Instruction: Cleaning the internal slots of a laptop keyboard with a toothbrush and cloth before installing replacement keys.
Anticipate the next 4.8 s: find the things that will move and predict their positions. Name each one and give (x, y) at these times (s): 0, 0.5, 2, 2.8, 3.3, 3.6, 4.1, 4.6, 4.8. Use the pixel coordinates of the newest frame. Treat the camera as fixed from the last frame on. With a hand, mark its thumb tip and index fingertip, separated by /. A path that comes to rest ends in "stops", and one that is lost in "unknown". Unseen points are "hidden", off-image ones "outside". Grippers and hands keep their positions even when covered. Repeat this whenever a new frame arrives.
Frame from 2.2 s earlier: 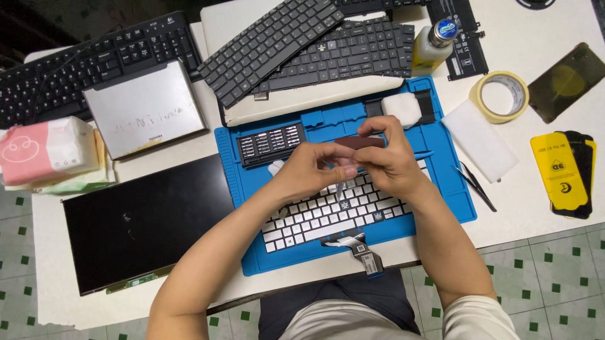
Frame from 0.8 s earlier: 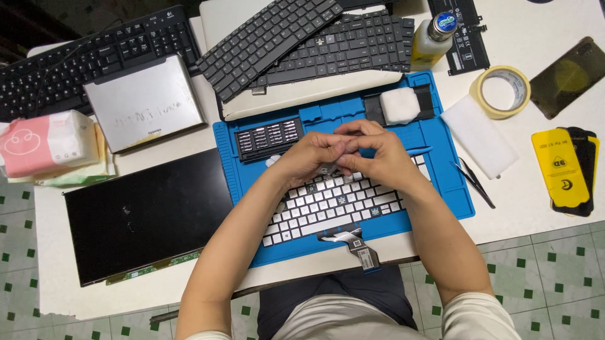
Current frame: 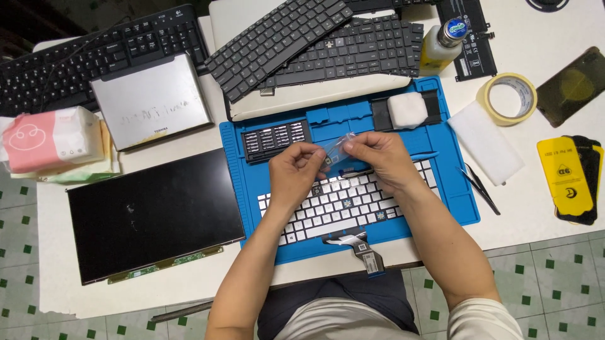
small clear plastic bag of key parts: (335, 153) (332, 155) (341, 171) (343, 175) (343, 177) (345, 177) (344, 176) (344, 174) (344, 169)
left hand: (324, 153)/(324, 150) (312, 150)/(314, 153) (328, 173)/(331, 173) (330, 175)/(333, 177) (331, 178)/(334, 180) (333, 179)/(336, 181) (332, 179)/(335, 179) (331, 175)/(335, 176) (330, 172)/(332, 173)
right hand: (345, 145)/(343, 147) (342, 148)/(344, 148) (351, 162)/(340, 161) (348, 176)/(341, 165) (348, 180)/(341, 168) (349, 178)/(342, 169) (349, 176)/(342, 168) (344, 173)/(342, 170) (347, 163)/(346, 164)

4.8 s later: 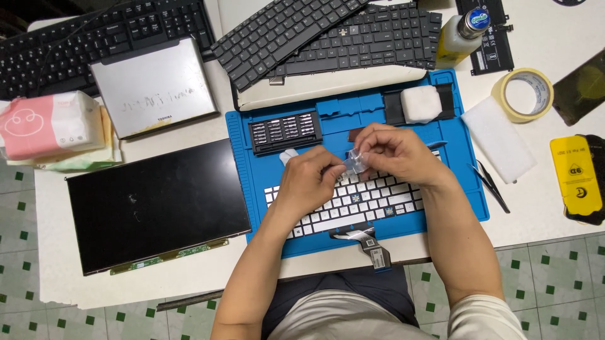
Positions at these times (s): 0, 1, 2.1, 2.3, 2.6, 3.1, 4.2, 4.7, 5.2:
small clear plastic bag of key parts: (354, 163) (349, 122) (345, 128) stops
tiny key hinge clip: hidden hidden (336, 163) (329, 166) (333, 168) (324, 176) (323, 170) (326, 168) (327, 166)
left hand: (342, 166)/(343, 168) (340, 128)/(344, 114) (337, 160)/(334, 163) (326, 162)/(324, 166) (276, 150)/(284, 154) (244, 151)/(253, 144) (252, 145)/(259, 144) stops
right hand: (360, 158)/(359, 159) (412, 110)/(416, 108) (331, 170)/(334, 166) (328, 173)/(330, 173) (340, 170)/(336, 166) (330, 171)/(327, 177) (328, 168)/(329, 177) (330, 166)/(330, 174) (333, 164)/(331, 172)

